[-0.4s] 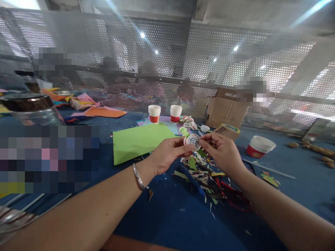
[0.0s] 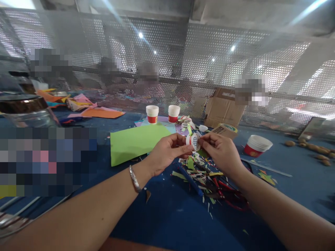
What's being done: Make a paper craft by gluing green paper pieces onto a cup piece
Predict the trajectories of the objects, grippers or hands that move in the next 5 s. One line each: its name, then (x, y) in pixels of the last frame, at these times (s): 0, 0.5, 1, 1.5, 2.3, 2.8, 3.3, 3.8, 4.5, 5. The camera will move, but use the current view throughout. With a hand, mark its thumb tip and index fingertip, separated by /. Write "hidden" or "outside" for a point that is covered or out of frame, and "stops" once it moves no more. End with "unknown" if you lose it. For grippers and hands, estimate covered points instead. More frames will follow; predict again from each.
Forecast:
round patterned paper cup piece: (193, 143) (193, 145) (193, 147) (188, 143) (174, 155) (173, 165) stops
large green paper sheet: (138, 142) (138, 142) (138, 142) (138, 142) (138, 142) (138, 142) (138, 142) (138, 142) (147, 141) (168, 138)
left hand: (195, 147)/(189, 145) (197, 154)/(195, 144) (195, 161)/(196, 139) (189, 144)/(186, 141) (176, 148)/(164, 155) (169, 155)/(157, 160) (163, 142)/(162, 146) (142, 129)/(139, 125) (147, 130)/(142, 127) (157, 130)/(157, 130)
right hand: (198, 141)/(198, 144) (196, 141)/(196, 146) (198, 142)/(196, 142) (195, 143)/(195, 142) (189, 182)/(196, 185) (192, 181)/(201, 187) (192, 173)/(200, 179) (198, 162)/(205, 170) (200, 160)/(207, 167) (201, 160)/(202, 155)

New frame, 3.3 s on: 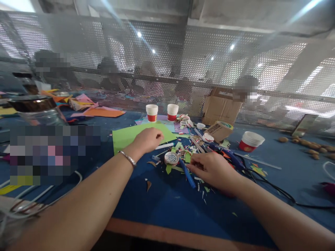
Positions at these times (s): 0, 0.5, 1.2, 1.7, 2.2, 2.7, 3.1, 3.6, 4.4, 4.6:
large green paper sheet: (136, 136) (136, 136) (147, 135) (166, 131) (165, 156) (164, 174) (168, 169) (166, 175) stops
left hand: (162, 139)/(161, 142) (142, 127)/(140, 123) (147, 128)/(142, 125) (156, 127)/(157, 127) unknown
right hand: (189, 165)/(196, 170) (194, 155)/(201, 162) (196, 153)/(202, 160) (196, 153)/(197, 149) (189, 179)/(190, 159) (200, 204)/(196, 210) (201, 210)/(196, 217) (203, 214)/(200, 218) (201, 204)/(206, 219) (202, 205)/(206, 217)

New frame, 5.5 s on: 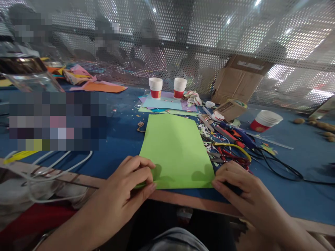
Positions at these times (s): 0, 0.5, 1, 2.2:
left hand: (154, 182)/(149, 191) (155, 181)/(146, 187) (146, 179)/(138, 181) (172, 207)/(184, 191)
right hand: (215, 180)/(218, 192) (214, 181)/(219, 192) (214, 181)/(220, 192) (207, 200)/(188, 187)

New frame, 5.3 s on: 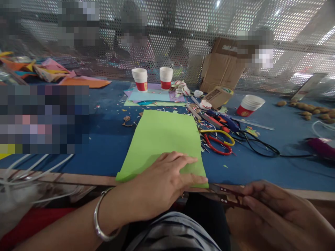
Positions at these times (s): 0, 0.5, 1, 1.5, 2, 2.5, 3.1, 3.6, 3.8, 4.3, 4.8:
dark red scissors: hidden hidden hidden (201, 197) (194, 194) (194, 196) (188, 214) (190, 209) (191, 207) (193, 202) (193, 202)
left hand: (189, 185)/(208, 182) (197, 217)/(208, 171) (189, 238)/(210, 172) (185, 245)/(208, 171) (192, 213)/(205, 170) (185, 180)/(200, 164) (184, 179)/(195, 164) (167, 188)/(164, 184) (166, 186)/(163, 182) (167, 188)/(167, 181) (175, 183)/(187, 162)

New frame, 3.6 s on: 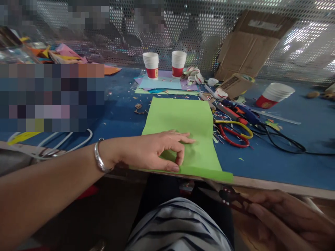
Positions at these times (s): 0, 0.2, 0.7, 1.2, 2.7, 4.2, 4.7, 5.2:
large green paper sheet: (181, 131) (181, 132) (180, 132) (179, 133) (178, 133) (176, 136) (177, 133) (180, 131)
dark red scissors: (205, 194) (205, 192) (207, 188) (207, 188) (182, 186) (152, 181) (203, 162) (245, 147)
left hand: (179, 173)/(176, 169) (179, 171)/(175, 168) (180, 173)/(179, 167) (188, 169)/(199, 151) (186, 172)/(199, 153) (177, 169)/(194, 151) (177, 172)/(195, 152) (177, 171)/(178, 165)

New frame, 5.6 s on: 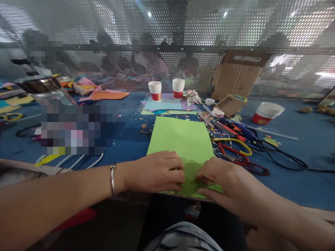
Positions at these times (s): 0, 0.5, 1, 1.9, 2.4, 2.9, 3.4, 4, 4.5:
large green paper sheet: (181, 148) (176, 156) (154, 102) (146, 115) stops
green paper strip: (191, 191) (180, 190) (203, 139) (206, 138) (195, 123) (209, 122) (211, 121) (212, 127) (210, 132)
left hand: (181, 190)/(177, 185) (160, 131)/(152, 118) (134, 81)/(132, 74) (201, 120)/(194, 116) (197, 118)/(188, 111) (204, 133)/(205, 137) (211, 137)/(203, 144) (211, 142)/(205, 147) (209, 149)/(200, 153)
right hand: (201, 187)/(202, 187) (204, 183)/(201, 188) (205, 136)/(210, 143) (202, 132)/(206, 135) (205, 135)/(198, 129) (207, 124)/(206, 126) (208, 125)/(214, 113) (212, 121)/(215, 110) (212, 123)/(213, 114)

